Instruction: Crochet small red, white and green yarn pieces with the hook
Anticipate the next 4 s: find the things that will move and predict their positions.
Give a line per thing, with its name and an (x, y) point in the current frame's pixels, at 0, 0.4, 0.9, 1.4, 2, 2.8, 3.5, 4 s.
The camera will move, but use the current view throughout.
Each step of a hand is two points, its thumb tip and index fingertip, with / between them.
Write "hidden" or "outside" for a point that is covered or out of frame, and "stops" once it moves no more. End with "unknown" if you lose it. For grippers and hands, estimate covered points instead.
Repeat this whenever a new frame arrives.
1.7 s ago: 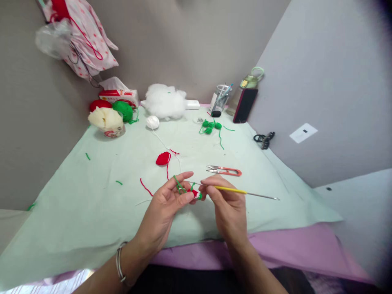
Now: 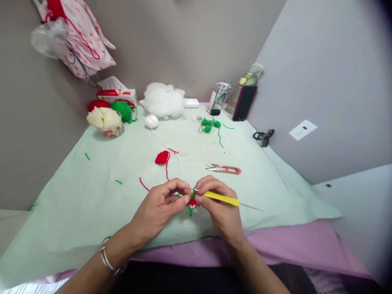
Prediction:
yellow-handled crochet hook: (221, 198) (219, 197) (213, 189) (216, 190) (210, 189) (207, 187) (209, 185) (214, 181)
left hand: (193, 196)/(191, 198) (190, 199)/(189, 197) (191, 196)/(188, 207) (191, 196)/(190, 198) (189, 197)/(184, 201) (178, 195)/(177, 195) (172, 177)/(175, 184) (156, 173)/(153, 178)

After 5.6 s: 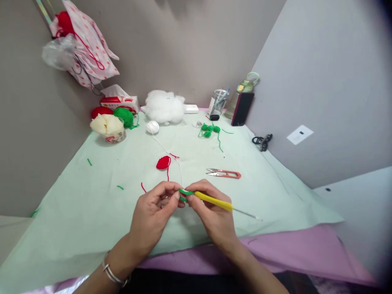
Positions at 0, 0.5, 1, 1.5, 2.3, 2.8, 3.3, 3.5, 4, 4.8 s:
yellow-handled crochet hook: (214, 201) (213, 213) (218, 217) (223, 221) (211, 240) (226, 196) (231, 207) (230, 194) (240, 208) (235, 240)
small red, white and green crochet piece: (184, 195) (186, 198) (186, 202) (191, 200) (195, 199) (194, 204) (189, 204) (189, 208) (187, 200) (194, 204)
left hand: (182, 191)/(183, 191) (188, 194)/(181, 196) (159, 169)/(177, 179) (193, 198)/(197, 182) (196, 195)/(189, 174) (197, 195)/(191, 176) (191, 194)/(194, 180) (190, 198)/(192, 180) (191, 193)/(194, 183) (199, 202)/(191, 178)
right hand: (186, 194)/(184, 193) (190, 203)/(184, 196) (190, 205)/(190, 209) (197, 206)/(194, 207) (197, 208)/(184, 202) (211, 195)/(201, 199) (209, 201)/(199, 198) (220, 194)/(209, 195) (215, 201)/(205, 195) (211, 216)/(202, 209)

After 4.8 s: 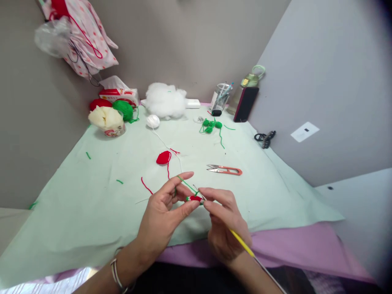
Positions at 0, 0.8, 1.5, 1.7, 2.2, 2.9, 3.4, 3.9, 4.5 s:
yellow-handled crochet hook: (238, 238) (239, 252) (242, 216) (215, 255) (210, 254) (236, 244) (243, 248) (249, 235) (238, 199)
small red, white and green crochet piece: (195, 199) (188, 193) (189, 191) (190, 190) (188, 190) (187, 197) (182, 193) (192, 198) (191, 201)
left hand: (201, 198)/(193, 174) (181, 196)/(187, 181) (182, 194)/(191, 189) (187, 190)/(185, 176) (187, 191)/(184, 175) (189, 197)/(190, 167) (177, 195)/(194, 180) (195, 197)/(194, 173) (192, 202)/(198, 177)
right hand: (212, 212)/(204, 206) (215, 229)/(198, 217) (209, 208)/(196, 206) (193, 212)/(183, 204) (192, 211)/(182, 204) (206, 219)/(195, 210) (212, 225)/(202, 215) (217, 217)/(207, 212) (224, 197)/(216, 197)

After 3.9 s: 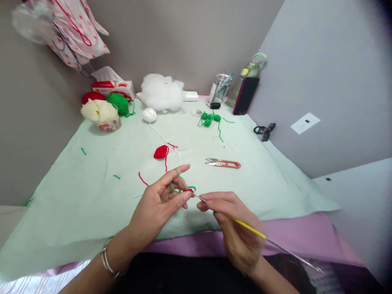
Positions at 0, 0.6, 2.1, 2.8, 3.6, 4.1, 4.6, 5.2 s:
yellow-handled crochet hook: (247, 227) (236, 192) (246, 186) (249, 208) (246, 215) (243, 220) (237, 224) (229, 223)
small red, white and green crochet piece: (189, 191) (189, 194) (207, 214) (196, 198) (196, 198) (195, 197) (193, 195) (191, 191)
left hand: (192, 191)/(191, 166) (189, 195)/(195, 170) (206, 208)/(205, 195) (196, 193)/(190, 191) (196, 194)/(191, 192) (195, 192)/(190, 191) (193, 191)/(187, 189) (191, 186)/(186, 186)
right hand: (215, 210)/(204, 205) (222, 189)/(214, 190) (231, 180)/(226, 178) (220, 200)/(211, 196) (216, 204)/(207, 197) (215, 207)/(204, 199) (210, 206)/(199, 200) (204, 201)/(192, 196)

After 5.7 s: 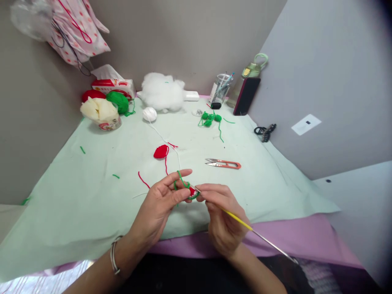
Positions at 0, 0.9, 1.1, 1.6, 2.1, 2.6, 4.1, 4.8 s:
yellow-handled crochet hook: (236, 219) (233, 200) (233, 211) (236, 189) (220, 215) (236, 189) (230, 184) (234, 186)
small red, white and green crochet piece: (193, 193) (194, 192) (195, 196) (188, 194) (191, 198) (185, 193) (188, 204) (183, 201)
right hand: (207, 199)/(198, 195) (210, 192)/(201, 190) (207, 196)/(198, 193) (217, 186)/(208, 185) (203, 196)/(192, 188) (215, 186)/(207, 181) stops

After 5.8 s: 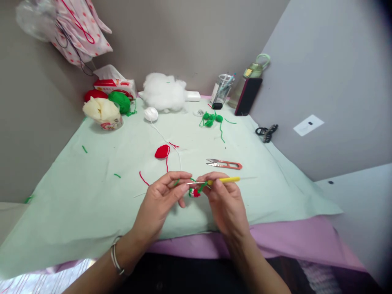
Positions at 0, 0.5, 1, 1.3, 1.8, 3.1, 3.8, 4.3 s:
yellow-handled crochet hook: (224, 180) (214, 180) (225, 185) (234, 202) (212, 232) (261, 167) (200, 129) (210, 127)
small red, white and green crochet piece: (195, 191) (203, 203) (204, 197) (191, 194) (190, 198) (186, 207) (163, 149) (169, 146)
left hand: (191, 183)/(192, 178) (174, 166)/(175, 172) (192, 192)/(198, 181) (198, 186)/(199, 173) (197, 183)/(195, 170) (199, 192)/(194, 193) (176, 149)/(170, 154) (170, 141)/(176, 142)
right hand: (214, 179)/(206, 179) (207, 181)/(202, 188) (208, 182)/(201, 181) (206, 190)/(195, 188) (196, 199)/(186, 192) (237, 158)/(231, 150) (184, 134)/(189, 152) (197, 126)/(197, 141)

